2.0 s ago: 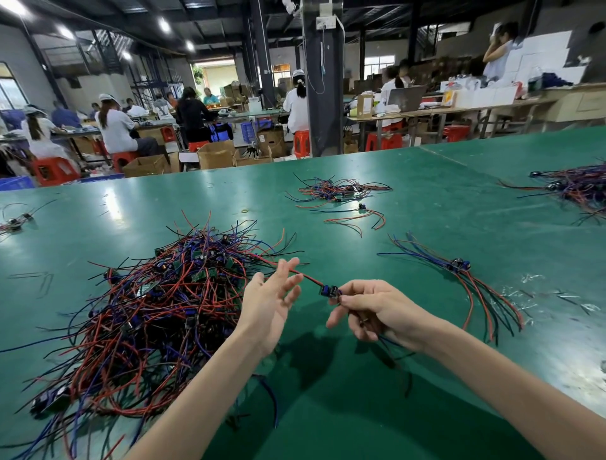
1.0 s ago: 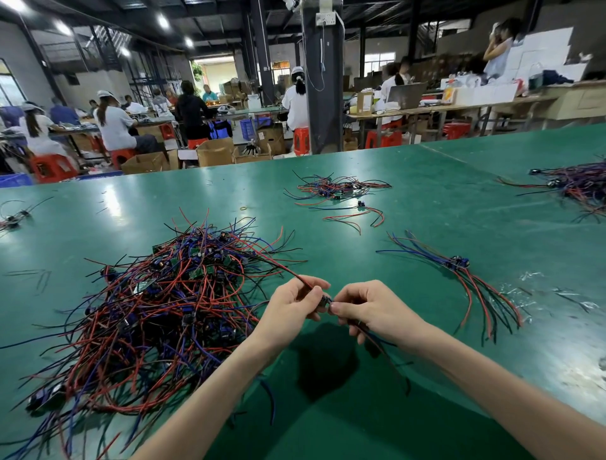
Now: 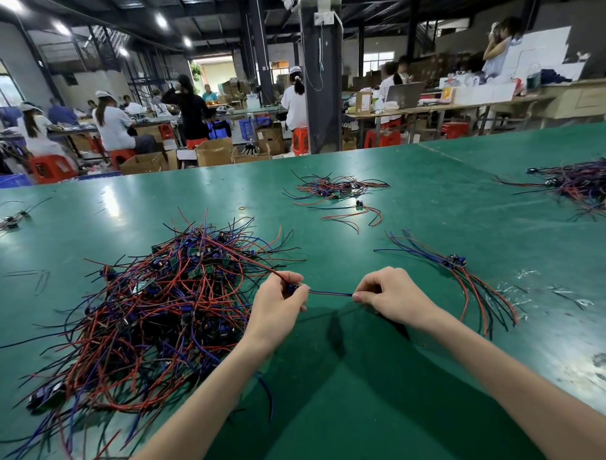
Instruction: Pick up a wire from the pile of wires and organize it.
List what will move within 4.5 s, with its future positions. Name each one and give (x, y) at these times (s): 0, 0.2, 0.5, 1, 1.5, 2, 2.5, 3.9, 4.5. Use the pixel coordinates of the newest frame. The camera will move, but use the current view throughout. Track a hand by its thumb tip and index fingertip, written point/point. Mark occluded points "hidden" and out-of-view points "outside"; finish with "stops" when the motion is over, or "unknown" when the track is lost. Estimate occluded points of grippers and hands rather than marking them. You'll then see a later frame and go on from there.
small module with red, blue and black wires: (292, 289) (282, 284) (268, 280) (278, 282) (275, 283) (264, 282) (262, 280) (256, 276) (268, 279)
left hand: (304, 285)/(301, 279) (295, 280)/(293, 274) (280, 275)/(278, 270) (291, 277)/(288, 271) (288, 280)/(286, 274) (275, 278)/(273, 273) (274, 277)/(273, 271) (267, 272)/(267, 266) (281, 277)/(280, 272)
right hand: (352, 295)/(354, 300) (361, 293)/(361, 296) (355, 298)/(348, 301) (360, 288)/(357, 293) (361, 289)/(356, 292) (354, 300)/(341, 298) (359, 300)/(340, 294) (355, 287)/(356, 294) (347, 274)/(340, 299)

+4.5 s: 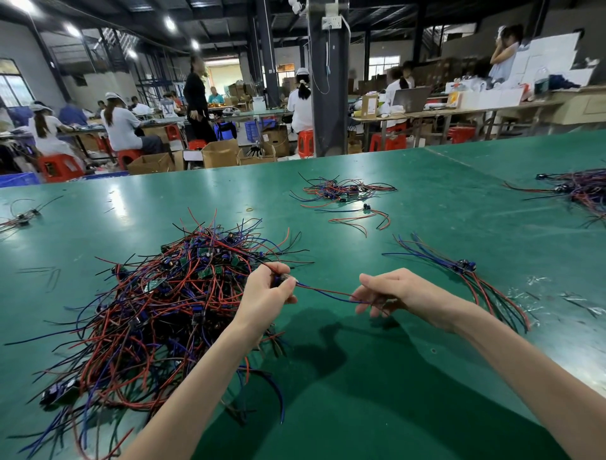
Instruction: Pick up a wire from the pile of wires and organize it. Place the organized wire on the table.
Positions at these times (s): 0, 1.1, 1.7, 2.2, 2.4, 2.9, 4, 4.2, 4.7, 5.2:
small module with red, blue and black wires: (278, 280) (309, 297) (355, 276) (451, 270) (452, 272) stops
small module with red, blue and black wires: hidden hidden hidden hidden hidden hidden (285, 238) (318, 277) (323, 297) (334, 304)
left hand: (291, 279)/(290, 273) (321, 303)/(324, 295) (318, 278)/(333, 289) (318, 280)/(332, 294) (316, 279)/(332, 295) (298, 267)/(301, 256) (281, 225)/(283, 224) (310, 267)/(319, 267) (322, 287)/(325, 286) (338, 291)/(343, 292)
right hand: (358, 277)/(350, 302) (354, 353)/(350, 357) (357, 291)/(359, 305) (456, 281)/(463, 290) (468, 281)/(472, 281) (408, 281)/(402, 275) (378, 289)/(375, 283) (357, 288)/(367, 289) (340, 302)/(348, 304) (351, 278)/(349, 304)

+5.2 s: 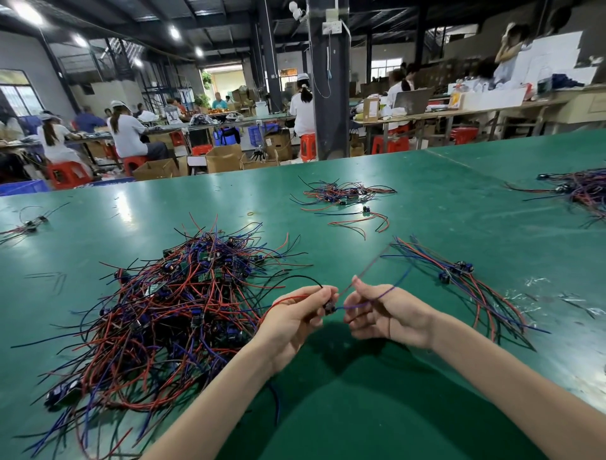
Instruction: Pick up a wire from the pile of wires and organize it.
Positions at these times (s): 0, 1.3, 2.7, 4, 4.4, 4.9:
small module with red, blue and black wires: (329, 306) (336, 309) (346, 315) (341, 321) stops
left hand: (333, 293)/(338, 294) (331, 303)/(326, 293) (297, 278)/(291, 262) (331, 293)/(339, 289) (331, 291)/(339, 299) (325, 292)/(335, 289)
right hand: (347, 281)/(345, 306) (332, 320)/(332, 317) (329, 311)/(343, 312) (328, 307)/(328, 322) (333, 311)/(327, 326) (329, 311)/(327, 327)

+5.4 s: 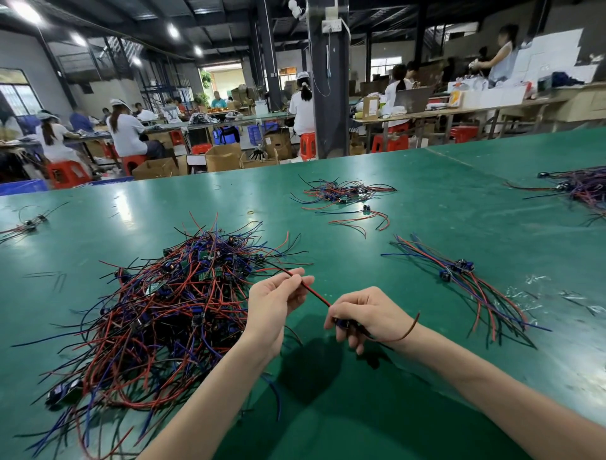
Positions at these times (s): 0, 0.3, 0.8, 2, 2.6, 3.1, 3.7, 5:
small module with red, blue and black wires: (345, 323) (344, 324) (341, 328) (360, 305) (353, 308) (353, 314) (354, 318) (337, 315)
left hand: (298, 277)/(305, 272) (298, 279)/(305, 272) (285, 273)/(298, 268) (276, 265)/(290, 267) (267, 262)/(287, 268) (265, 261)/(283, 266) (269, 262)/(283, 271) (319, 288)/(327, 285)
right hand: (331, 313)/(327, 329) (332, 314)/(328, 330) (327, 320)/(324, 334) (347, 299)/(344, 316) (342, 304)/(338, 319) (341, 308)/(339, 324) (342, 311)/(340, 328) (326, 305)/(320, 316)

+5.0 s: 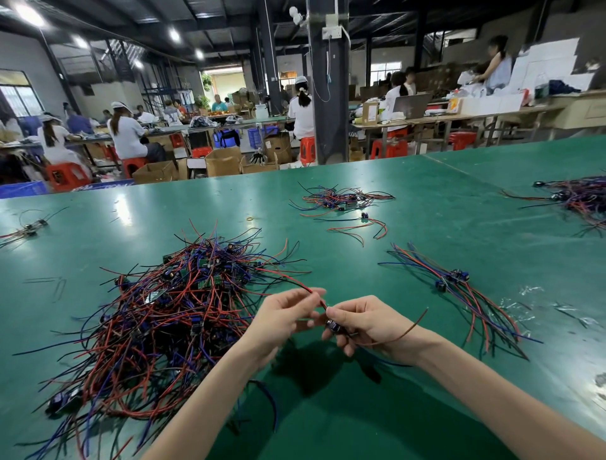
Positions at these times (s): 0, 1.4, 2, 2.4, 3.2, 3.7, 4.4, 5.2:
small module with red, blue and black wires: (334, 325) (321, 316) (308, 300) (309, 299) (294, 286) (274, 279) (258, 275) (263, 279)
left hand: (317, 298)/(325, 294) (321, 298)/(325, 306) (319, 305)/(320, 294) (319, 308)/(321, 294) (307, 294)/(307, 281) (284, 283)/(283, 272) (272, 276)/(271, 268) (275, 282)/(273, 275)
right hand: (324, 315)/(317, 326) (323, 325)/(319, 330) (326, 326)/(319, 340) (322, 330)/(323, 345) (319, 327)/(315, 340) (314, 333)/(314, 342) (328, 326)/(323, 332) (346, 332)/(324, 325)

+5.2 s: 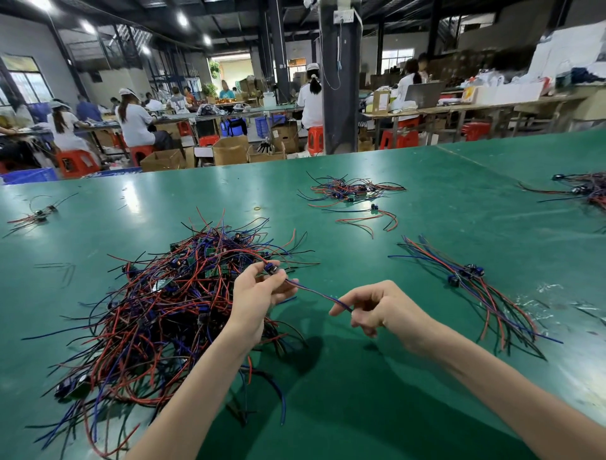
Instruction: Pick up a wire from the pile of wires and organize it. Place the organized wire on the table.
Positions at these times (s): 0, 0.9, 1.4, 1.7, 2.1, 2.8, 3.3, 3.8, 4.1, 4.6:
small module with red, blue and black wires: (271, 268) (277, 265) (280, 270) (294, 274) (330, 292) (452, 279) (464, 274) (460, 275) stops
left hand: (283, 272)/(282, 265) (291, 270)/(287, 258) (289, 275)/(285, 263) (308, 282)/(302, 268) (343, 304)/(339, 288) (331, 302)/(336, 293) (332, 310)/(340, 302) (300, 269)/(306, 261) (185, 218)/(198, 209) (232, 237)/(237, 236)
right hand: (355, 324)/(333, 316) (357, 330)/(346, 332) (346, 340)/(346, 334) (354, 348)/(343, 349) (337, 318)/(343, 327) (459, 301)/(469, 299) (450, 277)/(472, 264) (414, 273)/(421, 263) (407, 288)/(393, 281) (402, 291)/(388, 285)

